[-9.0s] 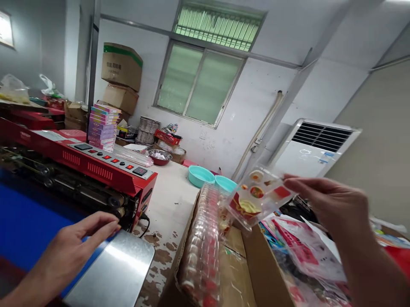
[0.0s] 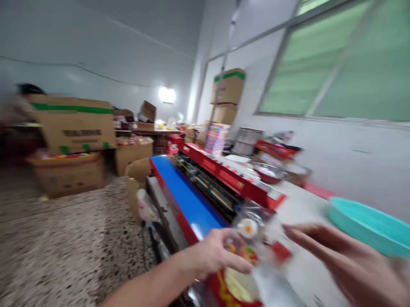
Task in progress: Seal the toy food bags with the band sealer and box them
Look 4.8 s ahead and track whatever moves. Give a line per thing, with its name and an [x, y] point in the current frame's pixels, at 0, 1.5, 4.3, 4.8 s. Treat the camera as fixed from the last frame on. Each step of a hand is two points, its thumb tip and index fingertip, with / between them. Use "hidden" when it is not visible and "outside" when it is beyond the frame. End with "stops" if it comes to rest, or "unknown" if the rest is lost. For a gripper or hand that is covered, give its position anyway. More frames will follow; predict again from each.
clear bag of toy food: [249, 260] [222, 299] [184, 173] [184, 173]
left hand: [258, 273]/[250, 247] [228, 246]/[226, 238] [189, 219]/[186, 221] [202, 221]/[203, 221]

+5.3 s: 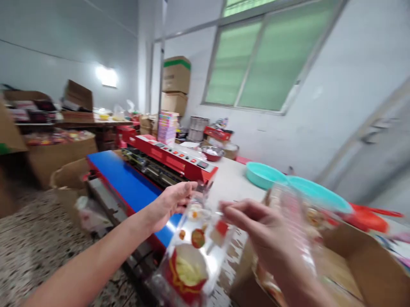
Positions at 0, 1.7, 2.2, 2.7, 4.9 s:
clear bag of toy food: [193, 254] [182, 186] hidden hidden hidden
clear bag of toy food: hidden hidden [325, 228] [358, 204] hidden

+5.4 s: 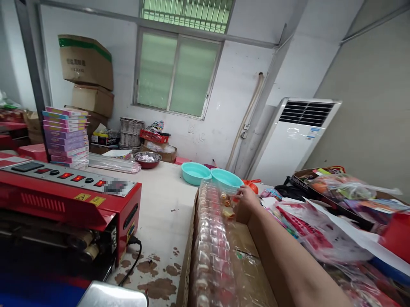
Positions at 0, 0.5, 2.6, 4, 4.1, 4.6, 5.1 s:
clear bag of toy food: [229, 206] [241, 211] hidden hidden hidden hidden hidden
clear bag of toy food: hidden hidden [238, 251] hidden outside hidden hidden
right hand: [237, 194]/[240, 196] [278, 172]/[279, 165] [245, 248]/[256, 248] outside outside/[130, 274] outside outside

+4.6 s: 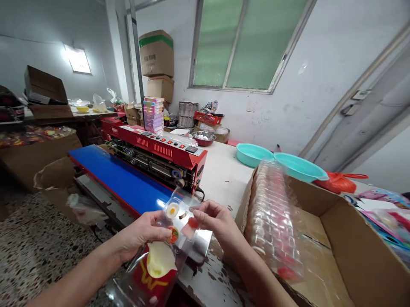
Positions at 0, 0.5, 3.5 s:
clear bag of toy food: [163, 252] [171, 252] hidden
left hand: [174, 231]/[178, 220] [183, 203]/[183, 204] unknown
right hand: [194, 211]/[199, 215] [199, 201]/[199, 207] outside

